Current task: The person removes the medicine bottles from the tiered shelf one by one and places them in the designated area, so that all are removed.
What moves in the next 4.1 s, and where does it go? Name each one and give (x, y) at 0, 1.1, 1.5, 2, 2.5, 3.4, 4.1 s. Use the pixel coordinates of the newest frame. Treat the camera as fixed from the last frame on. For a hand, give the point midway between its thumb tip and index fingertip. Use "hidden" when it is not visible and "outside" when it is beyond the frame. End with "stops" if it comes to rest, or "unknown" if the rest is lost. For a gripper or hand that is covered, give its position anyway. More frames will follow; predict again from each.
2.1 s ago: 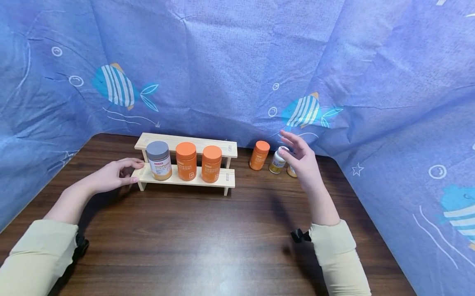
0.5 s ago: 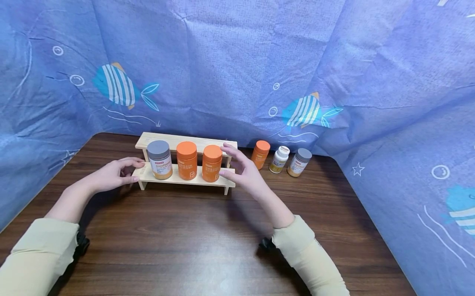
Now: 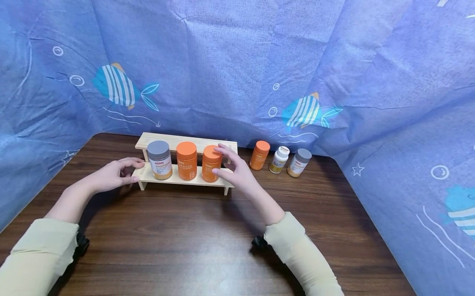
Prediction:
slim orange medicine bottle: (212, 164) (211, 164) (214, 163) (220, 162) (234, 159) (255, 163) (261, 169)
right hand: (213, 160) (211, 155) (213, 153) (220, 152) (235, 149) (258, 155) (263, 162)

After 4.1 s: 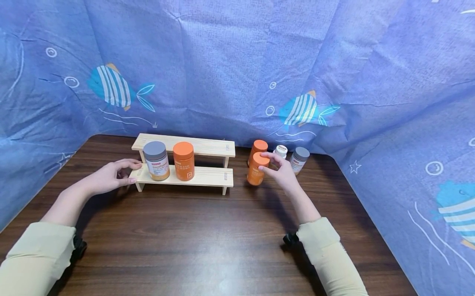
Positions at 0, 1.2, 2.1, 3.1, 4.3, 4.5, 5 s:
right hand: (260, 161) (261, 165) (260, 153) (236, 139) (192, 144) (188, 146) (181, 149)

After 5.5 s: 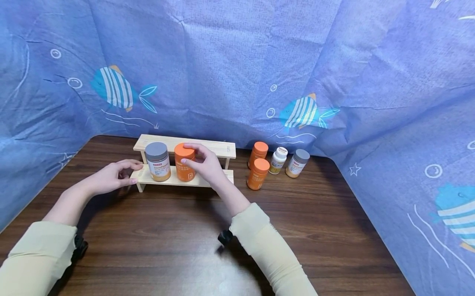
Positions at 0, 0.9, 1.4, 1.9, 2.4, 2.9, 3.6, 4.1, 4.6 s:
larger orange medicine bottle: (185, 162) (186, 162) (193, 160) (206, 156) (218, 156) (237, 155) (261, 153) (275, 156) (286, 159)
right hand: (181, 153) (183, 152) (191, 151) (205, 146) (220, 146) (241, 146) (267, 144) (281, 148) (293, 153)

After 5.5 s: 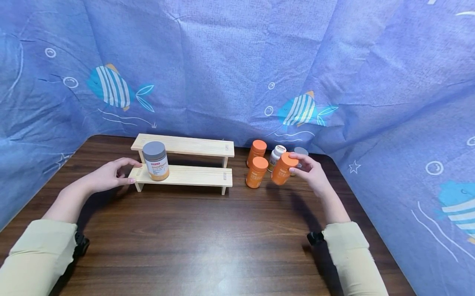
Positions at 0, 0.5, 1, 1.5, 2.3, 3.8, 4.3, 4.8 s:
larger orange medicine bottle: (284, 169) (279, 173) stops
right hand: (291, 163) (284, 167) (283, 167) (283, 167) (288, 157) (262, 147) (246, 142) (224, 140)

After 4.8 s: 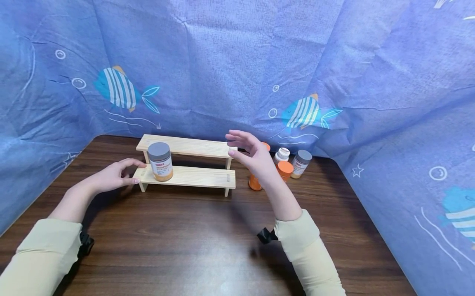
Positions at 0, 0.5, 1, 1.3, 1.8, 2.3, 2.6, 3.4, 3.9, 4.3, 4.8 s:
wide medicine bottle with gray lid: (160, 162) (160, 162) (160, 162) (160, 162) (161, 162) (160, 161) (161, 161) (161, 162) (166, 160) (171, 158) (180, 156)
right hand: (229, 142) (203, 145) (178, 151) (169, 152) (161, 154) (159, 153) (158, 152) (159, 153) (161, 150) (168, 148) (177, 146)

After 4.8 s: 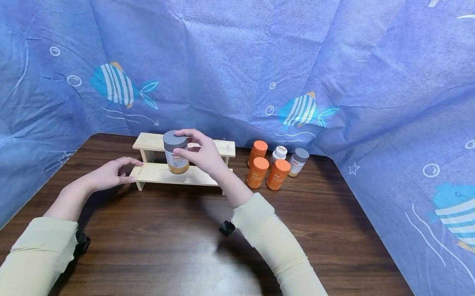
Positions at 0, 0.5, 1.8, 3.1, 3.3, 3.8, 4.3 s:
wide medicine bottle with gray lid: (177, 152) (193, 157) (246, 150) (300, 156) (303, 158) (306, 165) (301, 175)
right hand: (173, 142) (191, 146) (251, 140) (308, 148) (311, 150) (313, 159) (308, 169)

